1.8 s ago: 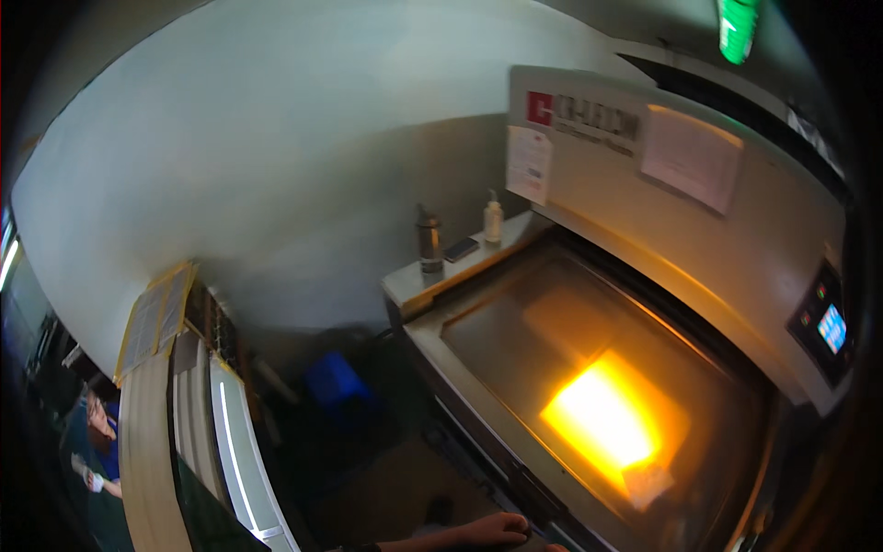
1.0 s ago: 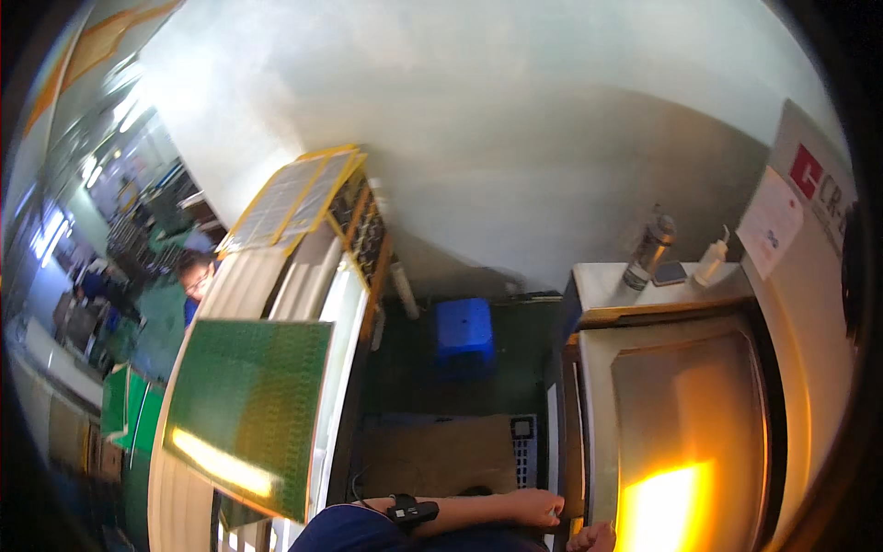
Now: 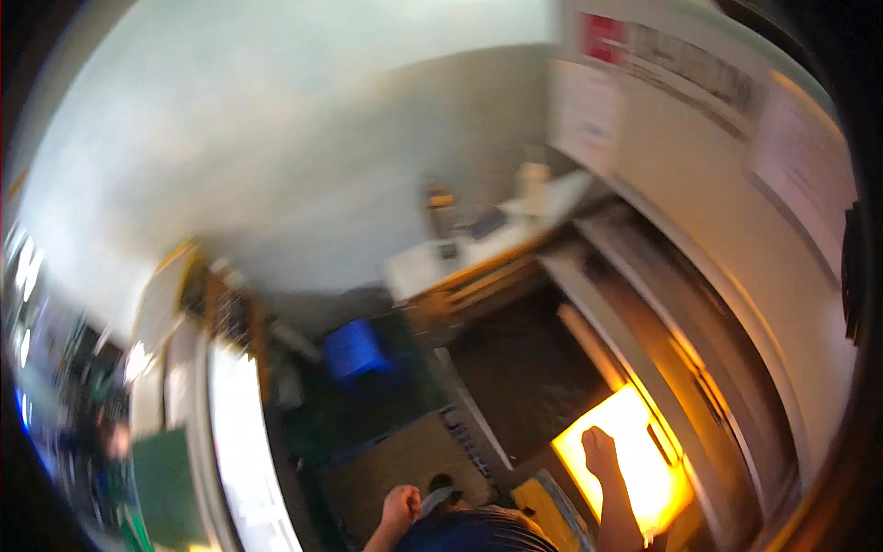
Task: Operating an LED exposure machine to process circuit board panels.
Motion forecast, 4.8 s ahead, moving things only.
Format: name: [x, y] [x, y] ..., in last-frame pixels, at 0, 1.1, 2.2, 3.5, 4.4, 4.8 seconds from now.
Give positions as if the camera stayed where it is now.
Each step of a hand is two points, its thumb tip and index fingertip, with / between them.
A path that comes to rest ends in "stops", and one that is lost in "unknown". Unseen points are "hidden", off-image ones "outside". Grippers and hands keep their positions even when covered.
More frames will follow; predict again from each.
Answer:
green striped circuit panel: [166, 490] [166, 490] [166, 490] [166, 490] outside [630, 414]
pale gray circuit panel: hidden [630, 351] [568, 353] [280, 540] [218, 501] hidden
upper exposure frame lid with black handle: [697, 324] [617, 375] [801, 448] hidden hidden hidden
left hand: [399, 490]/[407, 497] [391, 408]/[397, 413] [527, 326]/[517, 288] outside outside [555, 411]/[561, 403]
right hand: [582, 432]/[583, 443] [526, 543]/outside unknown

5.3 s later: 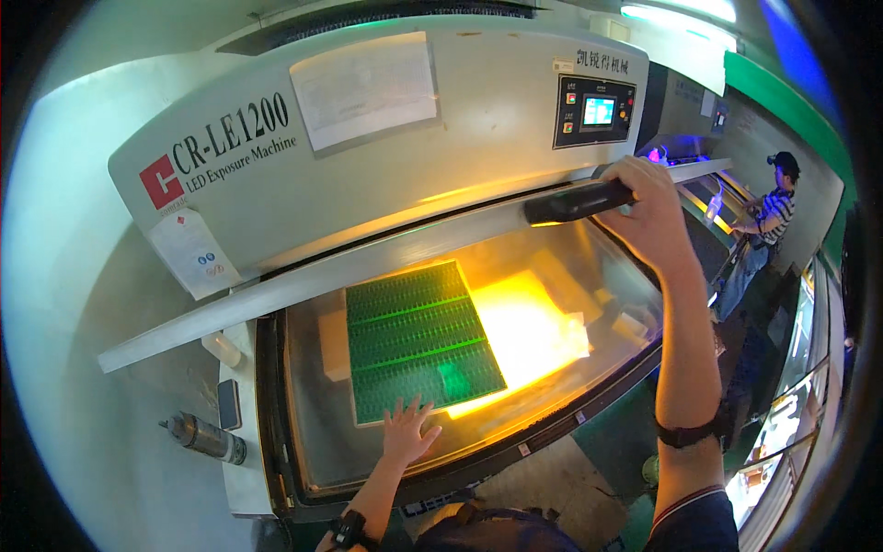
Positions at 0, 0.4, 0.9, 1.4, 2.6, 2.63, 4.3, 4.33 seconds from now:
yellow squeegee: hidden hidden hidden hidden [529, 438] [571, 464] [392, 329] [383, 317]
upper exposure frame lid with black handle: [414, 246] [444, 304] [456, 336] stops
left hand: [433, 425]/[423, 409] [450, 426]/[433, 399] [519, 447]/[520, 424] [472, 411]/[446, 386] unknown
right hand: [601, 211]/[615, 181] [596, 355]/[603, 327] [556, 468]/[568, 455] [563, 474]/[567, 466] [585, 483]/[585, 479] [585, 483]/[585, 479] [450, 328]/[432, 321] [444, 319]/[425, 312]

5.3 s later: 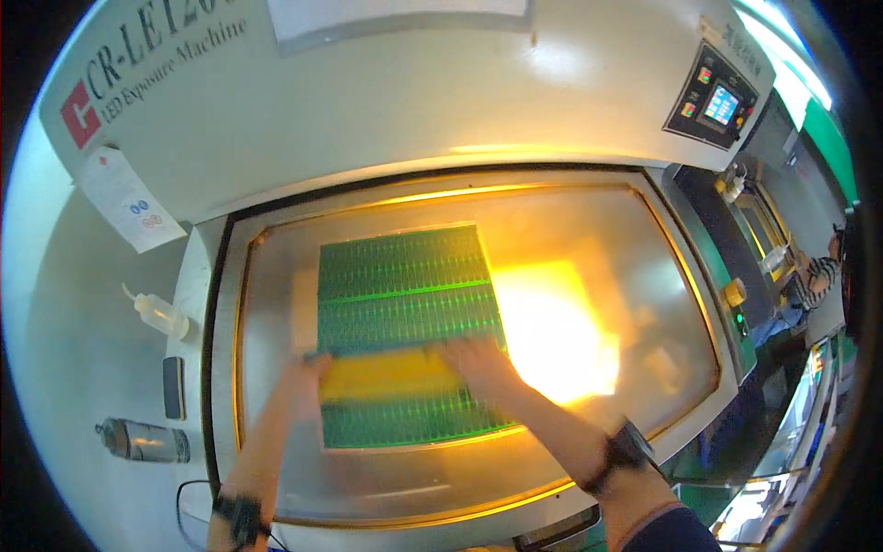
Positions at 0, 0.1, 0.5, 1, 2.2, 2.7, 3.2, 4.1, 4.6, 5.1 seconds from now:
yellow squeegee: [393, 373] [418, 484] [481, 497] [447, 236] [523, 460] [536, 468] [398, 364] [410, 378] [441, 414] [466, 440]
left hand: [325, 401]/[331, 371] [334, 451]/[341, 423] [405, 526]/[417, 492] [375, 259]/[393, 234] [469, 499]/[469, 474] [470, 504]/[478, 476] [344, 371]/[343, 343] [342, 393]/[350, 366] [368, 450]/[376, 424] [425, 461]/[424, 444]
right hand: [467, 375]/[446, 355] [501, 462]/[479, 445] [549, 486]/[531, 471] [509, 241]/[483, 225] [728, 343]/[736, 331] [680, 367]/[687, 352] [462, 364]/[447, 349] [484, 386]/[460, 360] [507, 438]/[474, 413] [548, 522]/[545, 522]

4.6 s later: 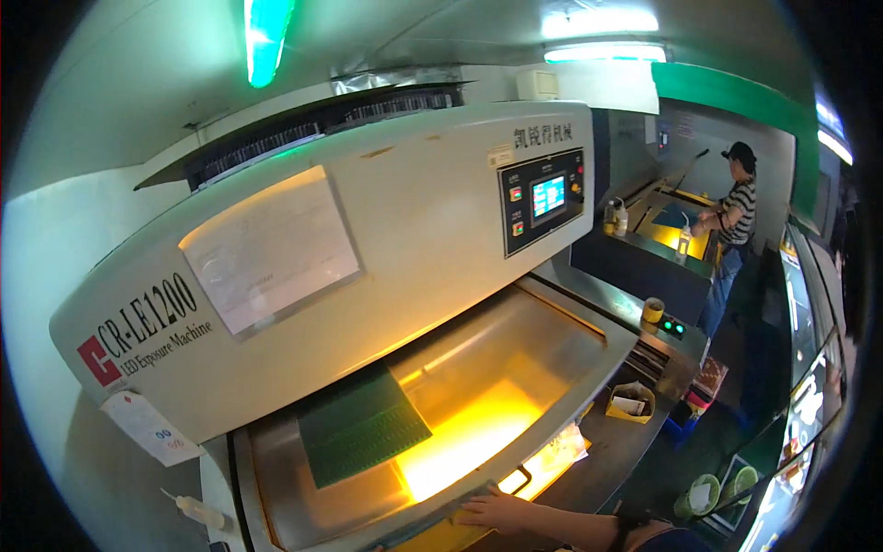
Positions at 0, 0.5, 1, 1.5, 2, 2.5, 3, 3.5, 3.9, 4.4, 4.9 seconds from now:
green circuit panel with dark square pattern: hidden hidden hidden hidden hidden hidden hidden hidden hidden outside [427, 551]
yellow squeegee: [435, 527] [478, 539] [495, 536] stops
lower exposure frame lid with black handle: hidden hidden [448, 430] [501, 460] [562, 419] [586, 387] [673, 331] stops
left hand: outside/[391, 549] outside [468, 536]/[481, 535] outside outside/[490, 541] [456, 543]/[487, 482] unknown
right hand: [495, 524]/[457, 517] outside outside outside outside outside unknown

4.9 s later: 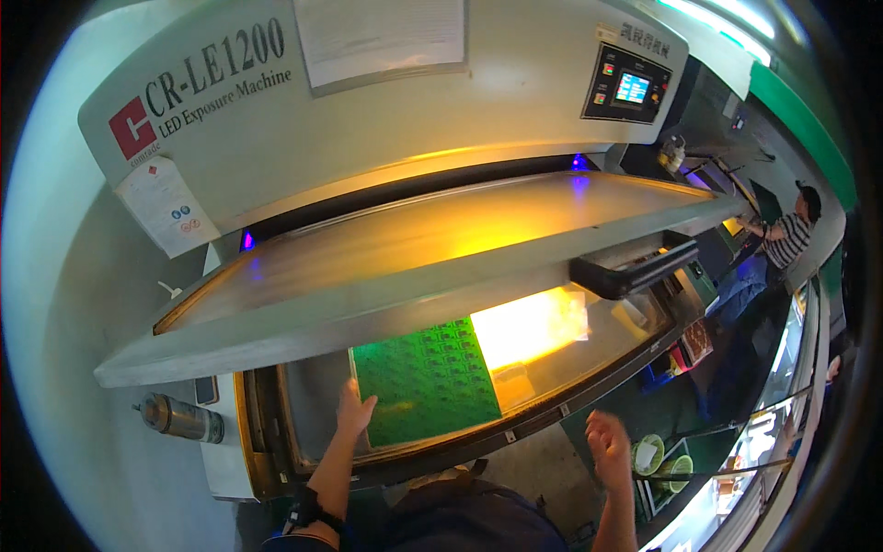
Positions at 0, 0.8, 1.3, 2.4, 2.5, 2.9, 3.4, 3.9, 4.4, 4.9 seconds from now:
green circuit panel with dark square pattern: [425, 382] [399, 318] stops
yellow squeegee: [492, 386] [492, 386] [492, 386] [492, 386] [492, 386] [492, 386] [492, 386] [514, 407] [535, 426] [625, 466]
lower exposure frame lid with black handle: [435, 262] [455, 309] [451, 306] [462, 323] stops
left hand: [384, 398]/[363, 383] [458, 477]/[455, 467] [460, 434]/[456, 422] [448, 410]/[434, 382] [443, 408]/[429, 380] [441, 409]/[424, 384] unknown
right hand: [590, 435]/[594, 419] [597, 439]/[603, 423] [546, 452]/[554, 439] [546, 439]/[546, 424] [538, 435]/[537, 420] [527, 442]/[525, 428] [518, 447]/[515, 434] [512, 440]/[510, 427] [563, 480]/[558, 472] [613, 545]/[609, 546]

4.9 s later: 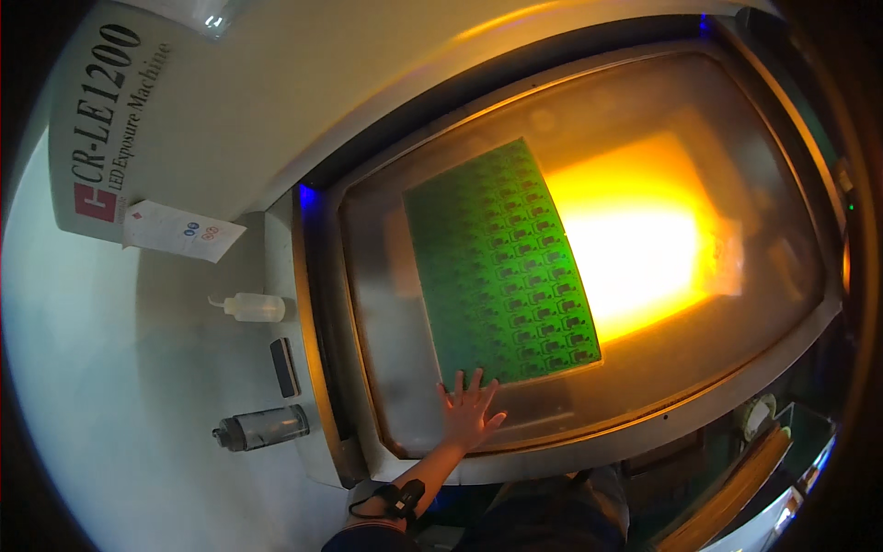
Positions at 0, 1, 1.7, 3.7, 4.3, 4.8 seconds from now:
yellow squeegee: [724, 497] [578, 470] [453, 192] [527, 131] [636, 259] [700, 384]
left hand: [504, 414]/[494, 382] [510, 468]/[510, 436] [408, 225]/[417, 199] [442, 181]/[449, 153] [509, 442]/[518, 413] [607, 446]/[608, 415]
right hand: outside/[675, 551] [647, 430]/[635, 419] [541, 175]/[509, 158] [559, 134]/[541, 123] [635, 412]/[626, 395] [760, 349]/[752, 345]

